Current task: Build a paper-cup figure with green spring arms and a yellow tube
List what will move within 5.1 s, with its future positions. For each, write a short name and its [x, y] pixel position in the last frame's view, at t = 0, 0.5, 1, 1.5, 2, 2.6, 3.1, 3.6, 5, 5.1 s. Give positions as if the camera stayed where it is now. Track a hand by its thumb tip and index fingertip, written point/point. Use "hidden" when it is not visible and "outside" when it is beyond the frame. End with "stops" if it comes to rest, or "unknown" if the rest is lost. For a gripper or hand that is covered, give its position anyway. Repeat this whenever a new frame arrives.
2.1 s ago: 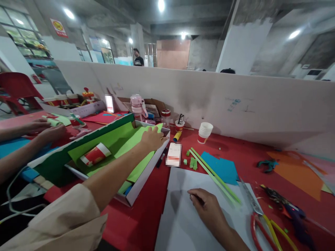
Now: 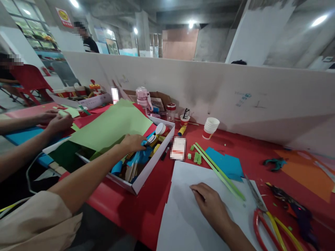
brown cardboard disc with white back: hidden [145, 133] [144, 141] [139, 155] [143, 152] [168, 156] [208, 183] [209, 183] [205, 183] [204, 182]
left hand: [143, 148]/[146, 143] [141, 134]/[139, 139] [139, 138]/[138, 134] [132, 151]/[130, 155] [145, 149]/[144, 146] [163, 149]/[167, 144] [202, 172]/[206, 167] [203, 175]/[210, 174] [211, 180]/[207, 172] [210, 181]/[208, 170]
right hand: [195, 190]/[188, 190] [194, 190]/[187, 190] [195, 190]/[187, 190] [198, 186]/[192, 186] [198, 186]/[191, 186] [201, 181]/[195, 177] [210, 178]/[206, 172] [214, 180]/[209, 173] [211, 181]/[207, 186] [212, 181]/[209, 187]

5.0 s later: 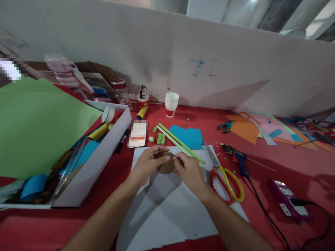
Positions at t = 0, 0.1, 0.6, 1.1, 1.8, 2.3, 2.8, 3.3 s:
brown cardboard disc with white back: [165, 163] [165, 162] [167, 163] [170, 175] [168, 172] [168, 170] [164, 176] [164, 176]
left hand: [171, 158]/[168, 151] [170, 160]/[170, 148] [165, 158]/[171, 153] [164, 162]/[172, 161] [162, 153]/[168, 152] [159, 150]/[167, 148] [100, 117]/[102, 106] unknown
right hand: [174, 158]/[171, 164] [175, 158]/[173, 164] [176, 160]/[173, 166] [178, 159]/[178, 165] [169, 180]/[169, 168] [168, 177]/[167, 163] [165, 167]/[164, 159] [153, 153]/[149, 145]

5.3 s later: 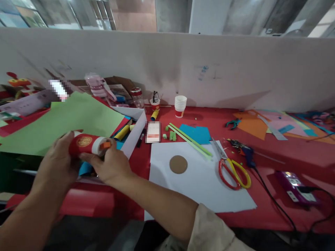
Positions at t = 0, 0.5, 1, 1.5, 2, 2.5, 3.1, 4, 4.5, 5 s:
red and white paper cup: [86, 145] [86, 144] [104, 160] [99, 161] stops
pale yellow paper tube: hidden hidden hidden hidden hidden hidden [172, 152] [162, 148] [165, 150] [156, 152]
left hand: [88, 151]/[84, 136] [80, 133]/[76, 126] [124, 137]/[119, 133] [110, 137]/[109, 132] [136, 128]/[134, 124] [136, 124]/[133, 120] [177, 158]/[174, 146] [169, 152]/[164, 143] [169, 154]/[164, 143] [163, 151]/[159, 142]
right hand: [74, 155]/[98, 143] [87, 176]/[93, 168] [96, 180]/[92, 180] [173, 174]/[168, 167] [180, 172]/[181, 159] [184, 172]/[181, 157] [183, 172]/[185, 153] [186, 167]/[186, 151] [191, 179]/[188, 174] [254, 164]/[250, 161]

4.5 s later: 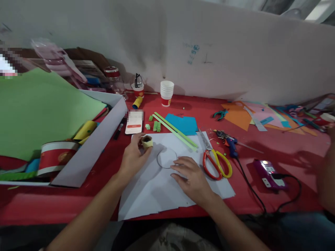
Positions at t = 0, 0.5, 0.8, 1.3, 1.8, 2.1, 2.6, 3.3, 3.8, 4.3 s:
pale yellow paper tube: [147, 142] [137, 144] [137, 144] [141, 149] [146, 141] [143, 137] [127, 135] stops
blue hot glue gun: [229, 140] [229, 140] [229, 141] [238, 133] [222, 140] [213, 145] [198, 147] [194, 146] [201, 148] [187, 145]
left hand: [151, 146]/[145, 135] [144, 143]/[140, 133] [145, 141]/[140, 129] [148, 145]/[149, 142] [153, 149]/[157, 148] [146, 147]/[155, 142] [144, 150]/[151, 147] [167, 166]/[166, 157] [158, 153]/[162, 150] [158, 171]/[170, 165]
right hand: [174, 173]/[170, 167] [237, 154]/[233, 152] [230, 149]/[231, 147] [229, 146]/[231, 141] [216, 150]/[216, 153] [209, 151]/[205, 153] [196, 155]/[195, 162] [194, 151]/[194, 158] [199, 153]/[195, 160] [187, 148]/[187, 156]

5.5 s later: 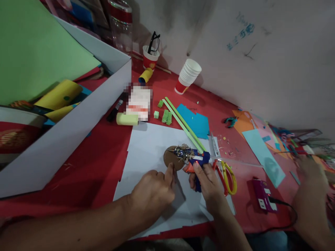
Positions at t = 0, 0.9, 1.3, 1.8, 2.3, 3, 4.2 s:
blue hot glue gun: [195, 157] [193, 157] [194, 158] [198, 152] [196, 154] [196, 156] [201, 157]
left hand: [163, 184]/[173, 176] [164, 187]/[169, 183] [163, 185]/[168, 182] [169, 183]/[171, 181] [168, 181]/[174, 173] stops
right hand: [194, 163]/[192, 174] [193, 161]/[191, 168] [195, 162]/[192, 169] [196, 157]/[194, 167] [196, 158]/[192, 167] [195, 160]/[192, 168] [200, 159]/[195, 168]

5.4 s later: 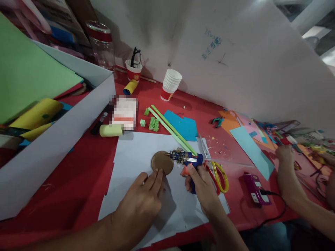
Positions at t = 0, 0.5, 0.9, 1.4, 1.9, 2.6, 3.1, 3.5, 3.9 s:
brown cardboard disc with white back: [162, 163] [163, 163] [166, 162] [168, 164] stops
blue hot glue gun: [190, 160] [184, 158] [191, 153] [188, 159] [188, 159] [189, 160] [189, 159] [195, 157] [196, 160]
left hand: [158, 188]/[163, 180] [161, 192]/[163, 184] [168, 191]/[167, 176] [171, 192]/[165, 177] [166, 192]/[163, 179] [164, 192]/[163, 180] stops
right hand: [189, 163]/[188, 174] [182, 164]/[183, 173] [190, 158]/[192, 168] [186, 164]/[185, 172] [186, 165]/[187, 174] [189, 165]/[190, 176] [188, 164]/[187, 174] [195, 164]/[193, 172] [194, 167]/[193, 174]

